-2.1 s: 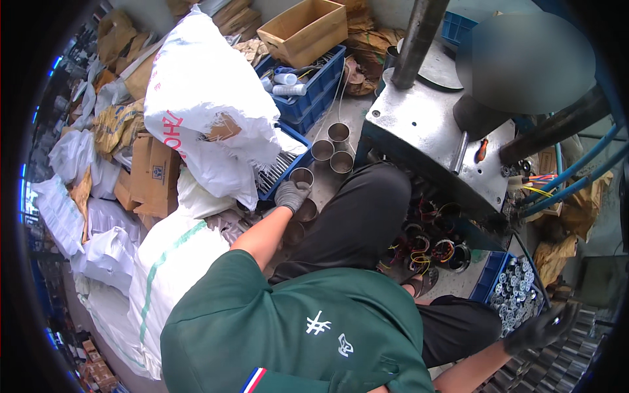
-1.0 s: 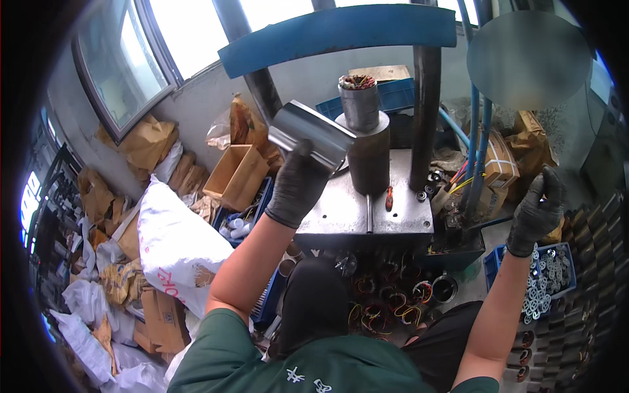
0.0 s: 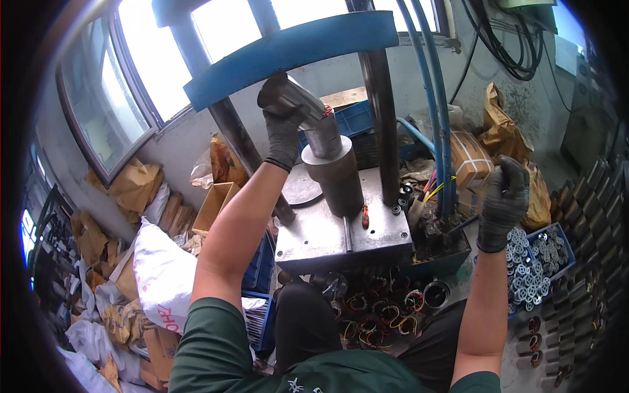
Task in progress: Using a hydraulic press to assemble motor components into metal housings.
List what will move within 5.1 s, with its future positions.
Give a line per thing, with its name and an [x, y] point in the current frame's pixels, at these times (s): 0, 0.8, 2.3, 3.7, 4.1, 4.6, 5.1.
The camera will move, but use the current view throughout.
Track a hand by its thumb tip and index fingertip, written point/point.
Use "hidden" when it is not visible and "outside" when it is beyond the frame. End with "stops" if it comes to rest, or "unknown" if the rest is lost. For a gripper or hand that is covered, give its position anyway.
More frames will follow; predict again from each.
shiny steel motor housing: [292, 101] [310, 93] [321, 93] [321, 97] [317, 104] [325, 108] [325, 111]
press lever with ball knob: [469, 221] [471, 229] [460, 275] [467, 243] [462, 276] stops
left hand: [308, 110]/[285, 96] [321, 92]/[302, 88] [333, 124]/[316, 116] [335, 128]/[317, 119] [326, 118]/[316, 109] [332, 123]/[316, 117] [334, 126]/[319, 118]
right hand: [500, 169]/[502, 160] [486, 189]/[488, 189] [469, 323]/[475, 324] [493, 228]/[491, 212] [468, 327]/[472, 323] [471, 319]/[477, 321] [470, 320]/[478, 321]

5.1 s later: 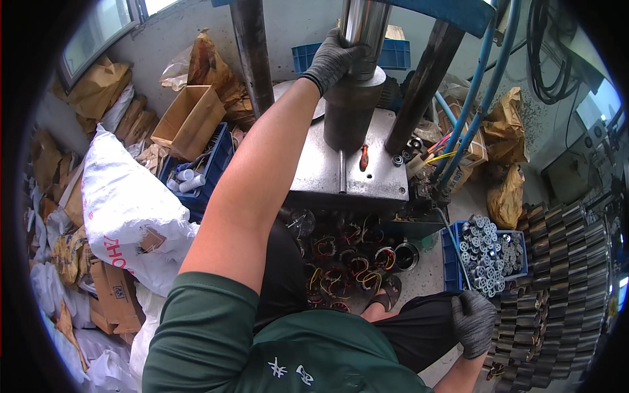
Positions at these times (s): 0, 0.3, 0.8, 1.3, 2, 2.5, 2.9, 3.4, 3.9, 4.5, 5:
shiny steel motor housing: [365, 31] [364, 34] [364, 40] [363, 43] [364, 48] [363, 49] [364, 49] [363, 50] [364, 45] [327, 99] [314, 134]
press lever with ball knob: [458, 253] [458, 253] [463, 253] [463, 252] [463, 252] [463, 252] [464, 251] [465, 247] [488, 201] [484, 205] [432, 241]
left hand: [371, 50]/[350, 37] [373, 49]/[347, 38] [373, 53]/[349, 46] [370, 55]/[349, 49] [370, 59]/[348, 50] [370, 59]/[349, 49] [369, 60]/[351, 50] [369, 61]/[350, 49] [376, 56]/[343, 32] [355, 114]/[324, 87] [324, 131]/[320, 127]
right hand: [455, 300]/[462, 303] [456, 300]/[462, 303] [470, 294]/[470, 278] [468, 296]/[468, 283] [470, 296]/[468, 283] [468, 298]/[466, 286] [473, 292]/[472, 278] [478, 288]/[475, 275] [520, 154]/[533, 138] [525, 171]/[532, 158] [425, 236]/[421, 209]

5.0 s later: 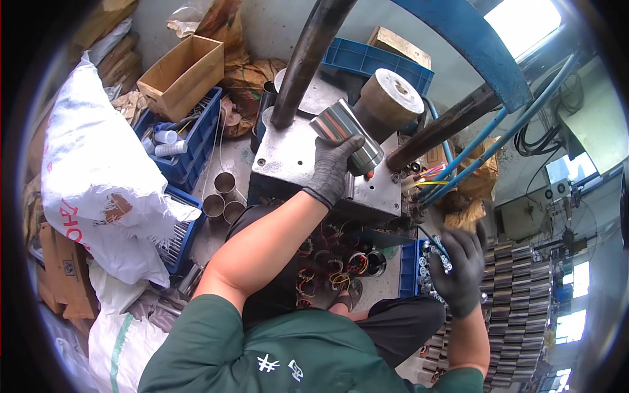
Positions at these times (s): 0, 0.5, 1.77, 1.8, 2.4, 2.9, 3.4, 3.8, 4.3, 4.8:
shiny steel motor housing: [347, 137] [347, 134] [323, 143] [322, 143] [318, 140] [306, 121] [340, 137] [367, 146] [385, 223] [399, 273]
wound stator with coloured wires: hidden hidden hidden hidden hidden hidden hidden [367, 143] [385, 223] [398, 277]
grey metal spacer sleeve: hidden hidden hidden hidden hidden [396, 161] [416, 81] stops
left hand: [361, 138]/[353, 131] [358, 135]/[348, 129] [315, 115]/[313, 120] [308, 116]/[309, 122] [320, 119]/[313, 126] [296, 107]/[296, 102] [344, 128]/[330, 116] [376, 173]/[361, 129] [392, 233]/[396, 207] [353, 188]/[359, 176]
right hand: [437, 256]/[445, 236] [348, 176]/[375, 133] [321, 170]/[351, 148] [319, 171]/[351, 148] [319, 169]/[336, 151] [388, 178]/[408, 159] [402, 91]/[431, 89] [408, 129]/[409, 125] [392, 231]/[393, 207] [405, 277]/[404, 267]

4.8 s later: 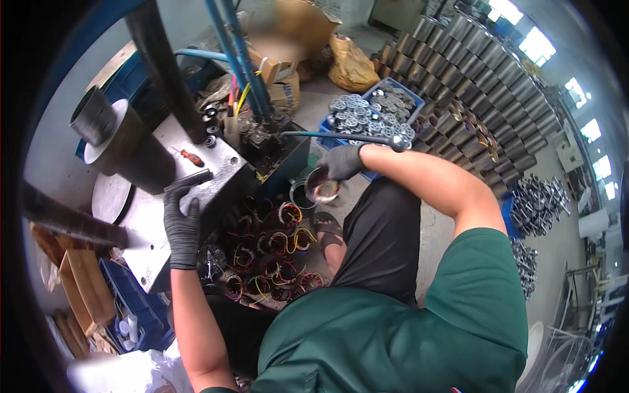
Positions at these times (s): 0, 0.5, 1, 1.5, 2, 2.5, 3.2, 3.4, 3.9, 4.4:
shiny steel motor housing: [322, 185] [407, 221] [435, 227] [446, 206] [451, 199] [453, 208] [450, 220] [437, 223] [444, 214] [445, 212]
wound stator with coloured wires: [325, 188] [410, 218] [439, 225] hidden hidden hidden hidden hidden hidden [449, 211]
left hand: [193, 202]/[185, 191] [169, 202]/[161, 196] [160, 207]/[153, 202] [154, 210]/[146, 205] [146, 211]/[139, 207] [146, 206]/[136, 204] [146, 207]/[137, 206] stops
right hand: [330, 182]/[322, 173] [406, 221]/[402, 226] [438, 234]/[437, 233] [440, 209]/[437, 217] [437, 205]/[446, 193] [439, 216]/[440, 215] [429, 222]/[432, 224] [438, 222]/[447, 220] [441, 216]/[443, 217] [447, 221]/[445, 220]

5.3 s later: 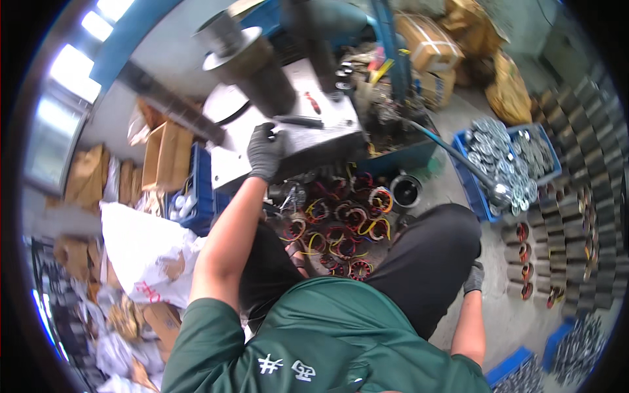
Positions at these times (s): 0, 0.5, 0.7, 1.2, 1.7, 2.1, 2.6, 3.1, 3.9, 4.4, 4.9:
wound stator with coloured wires: [380, 200] [380, 200] [380, 200] [383, 199] [345, 161] [323, 110] [306, 122] [309, 121] [310, 132] [311, 144] [311, 139]
left hand: [282, 132]/[273, 125] [286, 118]/[286, 118] [287, 113]/[289, 111] [292, 115]/[289, 110] [277, 123]/[278, 115] [297, 133]/[295, 118] [306, 138]/[296, 122] [306, 137]/[295, 126] [307, 141]/[295, 122] [312, 145]/[305, 127] [310, 148]/[301, 122]
right hand: [468, 265]/[471, 260] [434, 166]/[432, 167] [381, 186]/[382, 178] [355, 218]/[348, 209] [349, 161]/[348, 140] [340, 117]/[339, 111] [310, 137]/[312, 114] [311, 138]/[315, 116] [315, 135]/[312, 122] [298, 162]/[312, 128] [310, 149]/[312, 126]

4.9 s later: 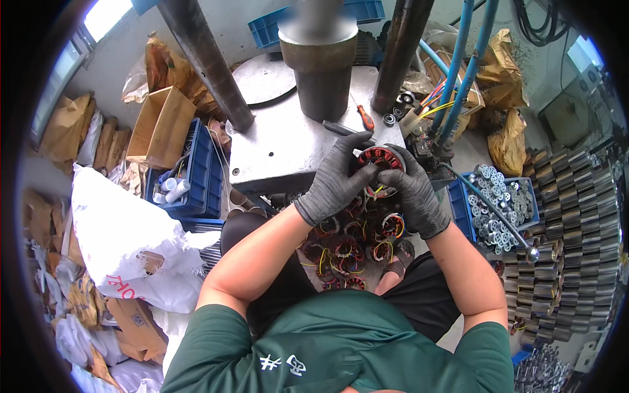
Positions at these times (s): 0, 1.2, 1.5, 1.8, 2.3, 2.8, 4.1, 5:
wound stator with coloured wires: [379, 164] outside outside outside outside outside stops
shiny steel motor housing: hidden hidden hidden hidden hidden [245, 292] [200, 187] [280, 138]
short dark metal rod: [343, 130] [362, 137] [360, 136] [359, 136] [357, 139] [346, 136] stops
left hand: [374, 172]/[368, 141] outside outside outside outside [227, 177]/[220, 164] [189, 197]/[179, 156] [246, 134]/[291, 115]
right hand: [383, 177]/[380, 150] [393, 160]/[377, 151] [386, 169]/[373, 153] [384, 174]/[372, 156] [394, 176]/[384, 159] [425, 191]/[416, 167] [389, 178]/[380, 163] [535, 238]/[545, 222]

